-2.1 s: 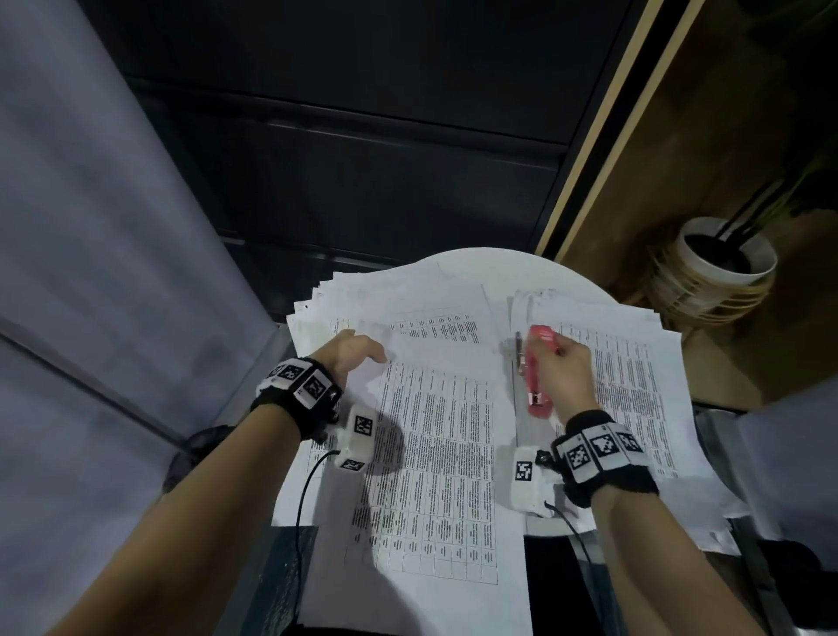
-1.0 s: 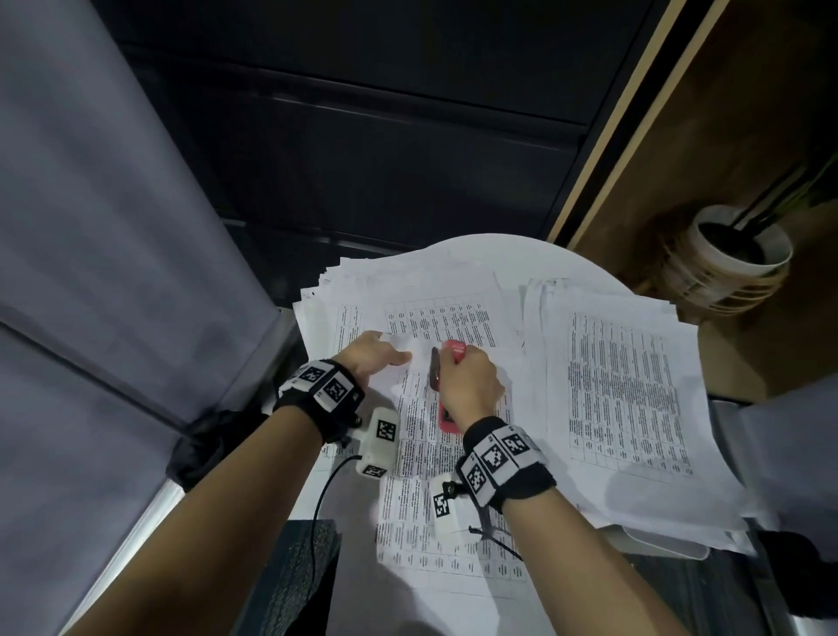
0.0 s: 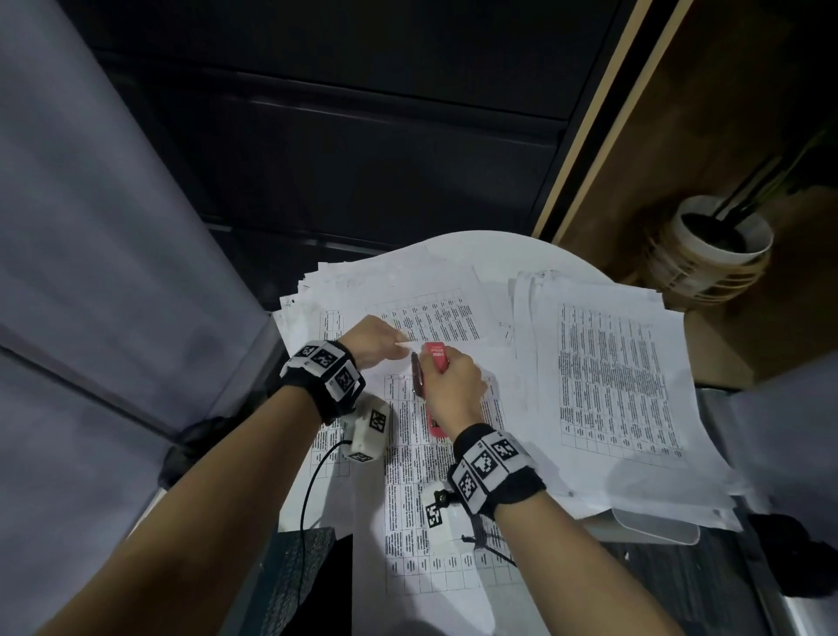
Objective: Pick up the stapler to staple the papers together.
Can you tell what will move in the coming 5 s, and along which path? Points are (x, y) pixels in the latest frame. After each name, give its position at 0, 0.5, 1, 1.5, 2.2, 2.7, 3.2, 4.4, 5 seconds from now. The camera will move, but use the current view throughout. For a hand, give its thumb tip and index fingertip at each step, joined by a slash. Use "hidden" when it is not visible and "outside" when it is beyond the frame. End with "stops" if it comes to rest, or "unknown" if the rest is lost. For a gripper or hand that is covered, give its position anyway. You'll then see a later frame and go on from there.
red stapler: (432, 386) (425, 384) (422, 362) (417, 369) (448, 348) (610, 298) (660, 361) (575, 370) (573, 369)
set of printed sheets: (432, 479) (441, 478) (451, 466) (441, 473) (402, 456) (452, 358) (572, 387) (592, 381) (592, 381)
set of printed sheets: (426, 315) (426, 315) (426, 315) (426, 315) (426, 315) (426, 315) (426, 315) (437, 371) (442, 364)
left hand: (406, 350)/(403, 341) (400, 360)/(399, 361) (399, 361)/(397, 360) (395, 361)/(393, 361) (378, 385)/(357, 375) (390, 289)/(397, 289) (499, 305)/(476, 273) (360, 311)/(343, 311) (362, 291)/(362, 291)
right hand: (427, 344)/(422, 361) (410, 343)/(407, 361) (402, 346)/(404, 352) (398, 333)/(395, 343) (454, 313)/(446, 317) (634, 257)/(630, 256) (674, 323)/(667, 327) (577, 335)/(573, 342) (574, 334)/(570, 344)

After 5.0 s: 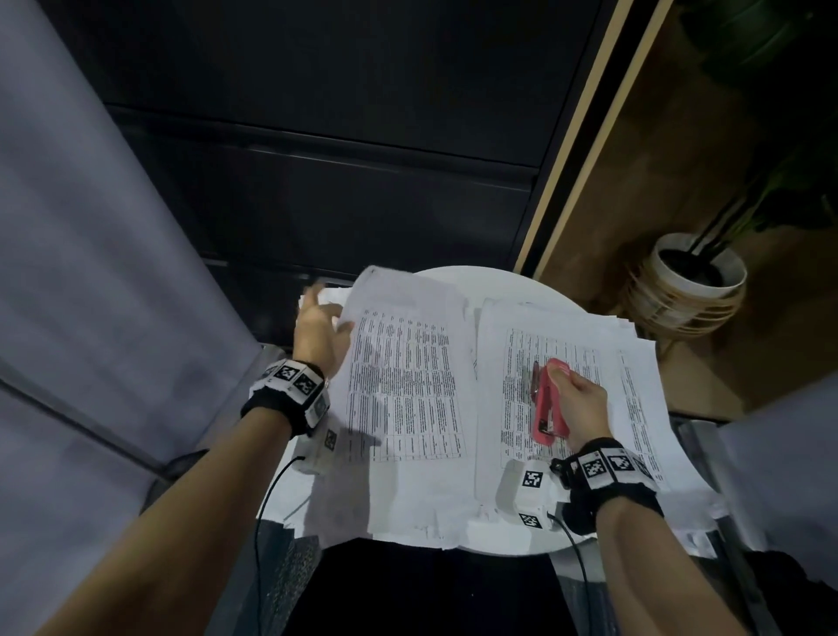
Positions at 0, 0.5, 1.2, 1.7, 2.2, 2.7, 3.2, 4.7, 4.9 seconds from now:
red stapler: (547, 400) (548, 399) (548, 401) (441, 407) (428, 421) (419, 411) (415, 395) (659, 368) (640, 378)
set of printed sheets: (399, 393) (395, 378) (416, 485) (426, 506) (422, 513) (419, 514) (425, 506) (523, 387) (555, 414)
left hand: (345, 324)/(345, 324) (326, 316)/(334, 313) (401, 379)/(393, 343) (400, 383)/(399, 377) (398, 389)/(399, 382) (395, 396)/(399, 389) (394, 398)/(399, 391) (461, 330)/(464, 334) (498, 340)/(480, 320)
right hand: (547, 365)/(543, 376) (549, 365)/(545, 369) (548, 367)/(544, 372) (422, 371)/(416, 375) (410, 384)/(408, 407) (407, 379)/(412, 387) (402, 379)/(411, 378) (686, 334)/(678, 333) (659, 343)/(646, 346)

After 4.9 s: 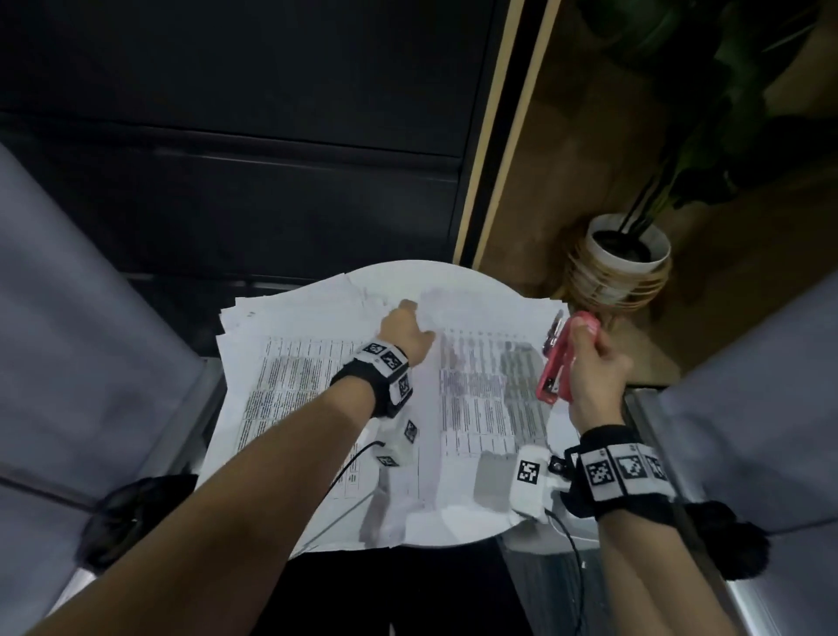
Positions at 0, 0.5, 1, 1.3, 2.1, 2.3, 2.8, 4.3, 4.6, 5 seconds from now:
red stapler: (562, 357) (469, 384) (468, 388) (467, 389) (465, 390) (467, 391) (468, 391) (371, 398) (370, 406) (368, 393)
set of printed sheets: (301, 393) (301, 393) (305, 411) (304, 414) (296, 420) (295, 390) (327, 489) (343, 519) (348, 519) (350, 515)
left hand: (431, 333)/(414, 313) (302, 365)/(246, 324) (293, 360)/(254, 305) (272, 345)/(252, 308) (299, 324)/(309, 320) (273, 294)/(285, 292) (297, 383)/(299, 390) (346, 387)/(329, 379) (352, 390)/(338, 384) (352, 390)/(339, 386)
right hand: (575, 321)/(564, 325) (463, 351)/(457, 361) (467, 353)/(461, 370) (466, 353)/(461, 365) (465, 354)/(460, 365) (467, 354)/(463, 362) (468, 354)/(463, 364) (364, 372)/(371, 377) (363, 369)/(362, 383) (361, 370)/(363, 378)

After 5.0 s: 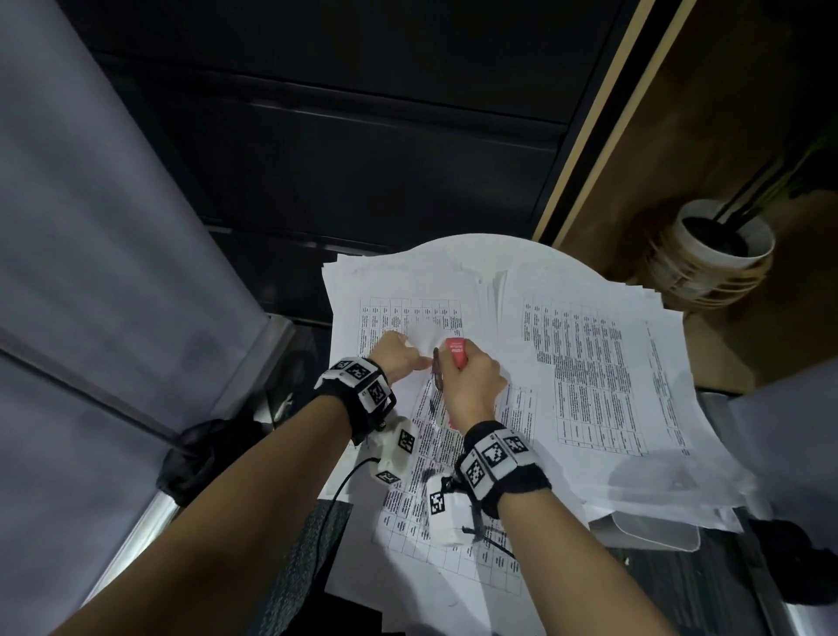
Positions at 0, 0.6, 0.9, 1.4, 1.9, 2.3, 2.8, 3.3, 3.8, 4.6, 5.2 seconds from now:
red stapler: (449, 367) (467, 359) (513, 352) (702, 321) (616, 371) (574, 381) (573, 380) (571, 381) (450, 381) (430, 377) (426, 366)
set of printed sheets: (435, 485) (445, 480) (446, 428) (547, 347) (601, 386) stops
set of printed sheets: (410, 309) (410, 309) (410, 309) (410, 309) (410, 309) (448, 390) (452, 399) (442, 483) (438, 485) (422, 477) (426, 471)
left hand: (432, 362)/(417, 357) (438, 367)/(408, 351) (387, 376)/(388, 373) (475, 293)/(488, 294) (422, 318)/(385, 281) (381, 312)/(354, 277) (385, 316)/(393, 306) (413, 348)/(382, 329) (411, 355)/(389, 342) (408, 352)/(375, 337) (408, 354)/(375, 341)
right hand: (445, 344)/(444, 351) (471, 322)/(463, 332) (525, 314)/(513, 323) (739, 281)/(720, 278) (624, 330)/(613, 343) (579, 339)/(573, 352) (580, 345)/(574, 356) (578, 346)/(570, 354) (428, 339)/(423, 349) (431, 334)/(425, 346) (426, 323)/(418, 335)

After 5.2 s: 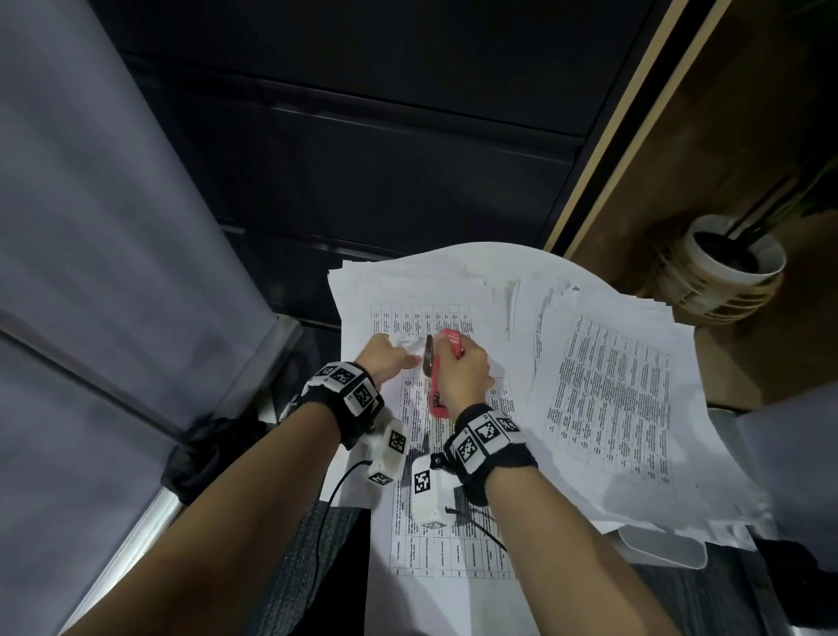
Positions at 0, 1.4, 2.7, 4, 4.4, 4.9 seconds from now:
red stapler: (439, 372) (733, 363) (582, 392) (579, 389) (584, 391) (555, 381)
set of printed sheets: (439, 479) (577, 407) (606, 412) stops
set of printed sheets: (419, 312) (419, 312) (431, 377) (439, 351) (442, 412) (440, 477)
left hand: (420, 360)/(387, 345) (503, 324)/(506, 315) (404, 281)/(399, 287) (373, 309)/(380, 301) (373, 338)/(373, 343) (431, 377)/(417, 305)
right hand: (439, 330)/(432, 341) (779, 327)/(766, 325) (594, 353)/(581, 365) (590, 351)/(580, 363) (594, 352)/(582, 369) (546, 335)/(536, 348)

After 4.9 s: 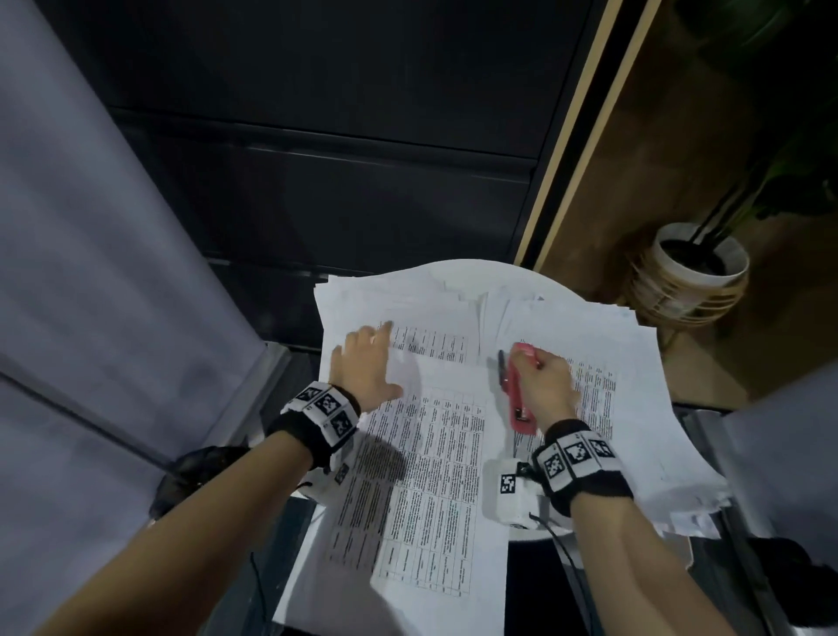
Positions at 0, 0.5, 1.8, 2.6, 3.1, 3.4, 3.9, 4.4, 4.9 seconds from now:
red stapler: (520, 387) (442, 399) (482, 364) (640, 361) (567, 387) (555, 392) (560, 392) (561, 391) (461, 382)
set of printed sheets: (412, 485) (405, 495) (415, 482) (539, 389) (574, 395) stops
set of printed sheets: (419, 330) (419, 330) (419, 330) (419, 330) (419, 330) (426, 387) (391, 363) (432, 468) (422, 481)
left hand: (402, 389)/(386, 323) (426, 428)/(407, 359) (387, 402)/(381, 345) (485, 339)/(486, 334) (398, 353)/(349, 320) (373, 329)/(366, 333) (346, 296)/(335, 268) (384, 385)/(374, 349) (431, 414)/(390, 355)
right hand: (508, 344)/(501, 356) (442, 366)/(443, 385) (489, 325)/(479, 336) (659, 323)/(648, 326) (574, 348)/(564, 357) (560, 357)/(555, 365) (571, 357)/(564, 370) (575, 357)/(568, 372) (438, 339)/(438, 350)

